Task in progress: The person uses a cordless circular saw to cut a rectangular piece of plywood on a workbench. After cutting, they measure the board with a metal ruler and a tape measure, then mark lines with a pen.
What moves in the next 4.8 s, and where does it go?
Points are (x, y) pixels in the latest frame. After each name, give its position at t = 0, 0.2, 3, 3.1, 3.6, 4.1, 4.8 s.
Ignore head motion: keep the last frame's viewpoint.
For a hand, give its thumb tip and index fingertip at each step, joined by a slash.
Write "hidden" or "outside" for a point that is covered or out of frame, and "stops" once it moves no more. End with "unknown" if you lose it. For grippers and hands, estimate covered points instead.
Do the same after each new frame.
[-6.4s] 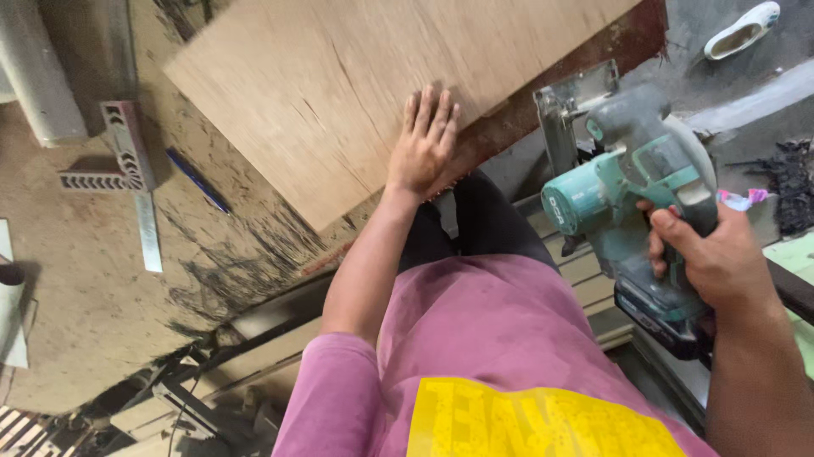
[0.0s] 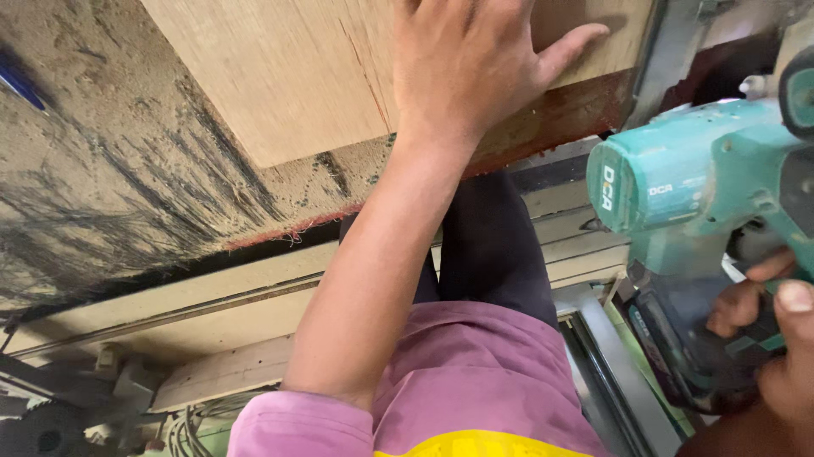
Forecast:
teal cordless circular saw: (731, 203) (731, 199) (730, 188) (739, 174) (743, 172) (751, 164) (751, 157)
light plywood board: hidden hidden hidden (356, 38) (357, 34) (359, 24) (360, 5)
right hand: (785, 297)/(759, 297) (784, 293)/(761, 294) (777, 287)/(753, 286) (781, 284)/(759, 285) (784, 282)/(760, 285) (787, 273)/(764, 275) (783, 263)/(762, 256)

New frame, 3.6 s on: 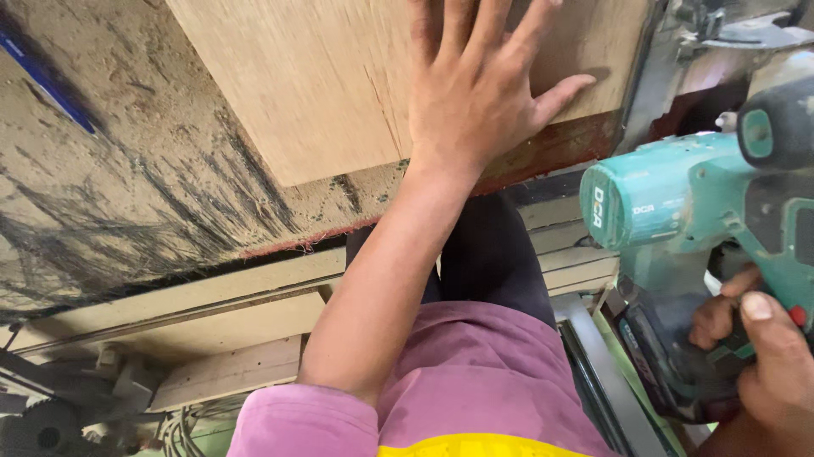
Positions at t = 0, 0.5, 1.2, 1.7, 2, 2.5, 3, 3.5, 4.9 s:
teal cordless circular saw: (719, 203) (725, 198) (725, 192) (720, 181) (723, 172) (724, 175) (726, 165) (729, 156) (788, 95)
light plywood board: (375, 70) (377, 62) (379, 44) (379, 44) (381, 37) (379, 46) (380, 38) (381, 31) outside
left hand: (580, 74)/outside (585, 67)/outside (588, 67)/outside (585, 68)/outside (583, 69)/outside (581, 71)/outside (584, 72)/outside (584, 75)/outside (548, 60)/outside
right hand: (751, 305)/(731, 307) (753, 298)/(734, 298) (749, 289)/(732, 282) (749, 276)/(727, 287) (756, 271)/(732, 279) (759, 274)/(736, 281) (759, 262)/(734, 265) (766, 248)/(739, 253) (800, 194)/(771, 208)

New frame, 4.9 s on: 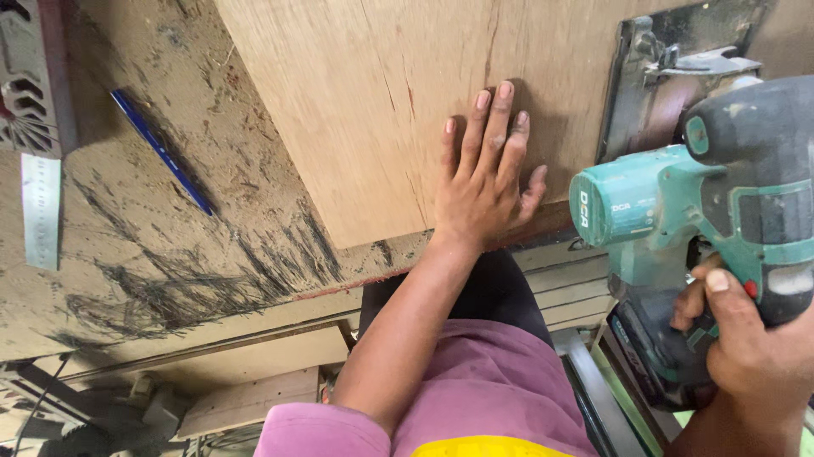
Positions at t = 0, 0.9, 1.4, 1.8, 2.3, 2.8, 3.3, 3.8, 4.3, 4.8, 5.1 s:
teal cordless circular saw: (706, 203) (727, 174) (736, 148) (737, 126) (694, 94) (680, 88) (660, 88) (670, 71) (679, 47) (678, 27) (681, 12)
light plywood board: (426, 95) (435, 66) (433, 66) (439, 66) (434, 70) (425, 78) (410, 72) (410, 64) stops
left hand: (538, 163)/(521, 113) (539, 167)/(523, 111) (538, 165)/(521, 110) (538, 167)/(523, 110) (520, 165)/(506, 101) (511, 161)/(496, 103) (504, 162)/(493, 100) (506, 163)/(489, 104) (502, 164)/(485, 109) stops
right hand: (718, 273)/(703, 281) (722, 245)/(705, 254) (731, 221)/(712, 230) (735, 193)/(715, 207) (674, 162)/(671, 193) (654, 153)/(651, 177) (634, 143)/(637, 145) (640, 129)/(646, 138) (648, 117)/(652, 123) (646, 102)/(654, 114) (647, 84)/(657, 101)

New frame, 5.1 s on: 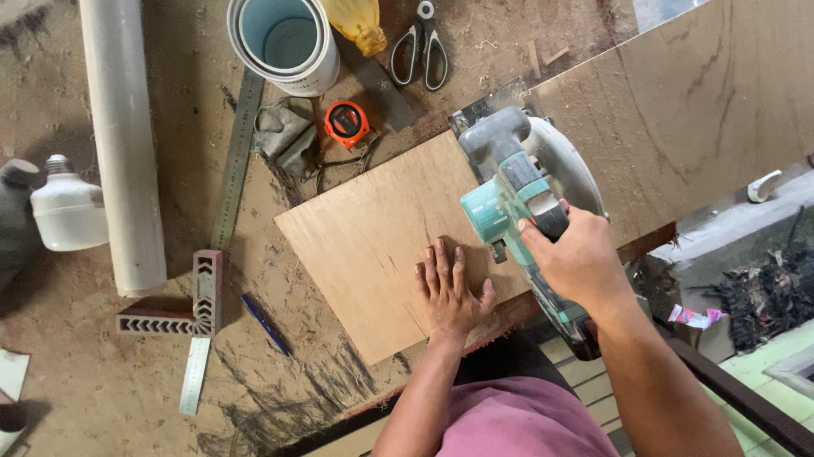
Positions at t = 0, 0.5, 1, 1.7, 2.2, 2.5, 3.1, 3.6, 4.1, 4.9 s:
teal cordless circular saw: (524, 188) (518, 172) (512, 160) (501, 143) (498, 140) (485, 116) (499, 54) (695, 151) (734, 261) (555, 283)
light plywood board: (401, 232) (400, 228) (398, 232) (397, 233) (400, 231) (398, 231) (413, 231) (427, 235) (443, 236) (621, 348)
left hand: (486, 279)/(457, 248) (485, 276)/(456, 245) (486, 272)/(457, 241) (481, 269)/(453, 241) (485, 276)/(457, 248) (486, 277)/(458, 249) (485, 274)/(457, 245) (478, 266)/(449, 239) (440, 288)/(406, 254) (572, 377)/(538, 335)
right hand: (522, 225)/(539, 229) (516, 210)/(532, 211) (512, 194)/(528, 197) (498, 180)/(511, 181) (496, 181)/(511, 179) (488, 156)/(502, 161) (501, 69)/(503, 83) (733, 207)/(709, 193) (732, 309)/(728, 295) (658, 408)/(570, 332)

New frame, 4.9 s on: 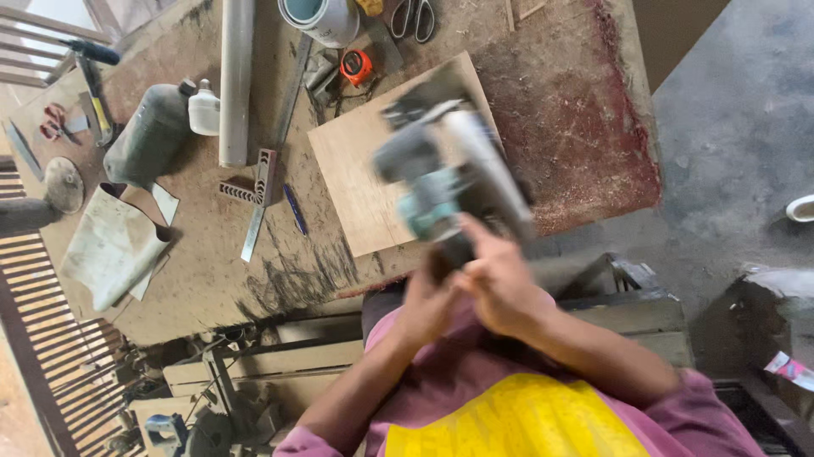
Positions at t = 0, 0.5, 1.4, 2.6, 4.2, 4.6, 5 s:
teal cordless circular saw: (445, 178) (283, 223) (207, 254) (238, 255) hidden hidden hidden
light plywood board: (375, 171) (375, 171) (450, 141) (449, 150) hidden hidden (470, 89)
long plywood offcut: (674, 28) (674, 28) hidden hidden hidden outside outside
left hand: (466, 275)/(455, 241) (295, 260)/(301, 239) (209, 255)/(210, 248) (203, 281)/(210, 276) (611, 100)/(560, 60) (617, 94)/(567, 59) (637, 83)/(592, 27)
right hand: (462, 261)/(454, 223) (277, 322)/(282, 252) (474, 201)/(485, 187) (489, 216)/(511, 192) unknown

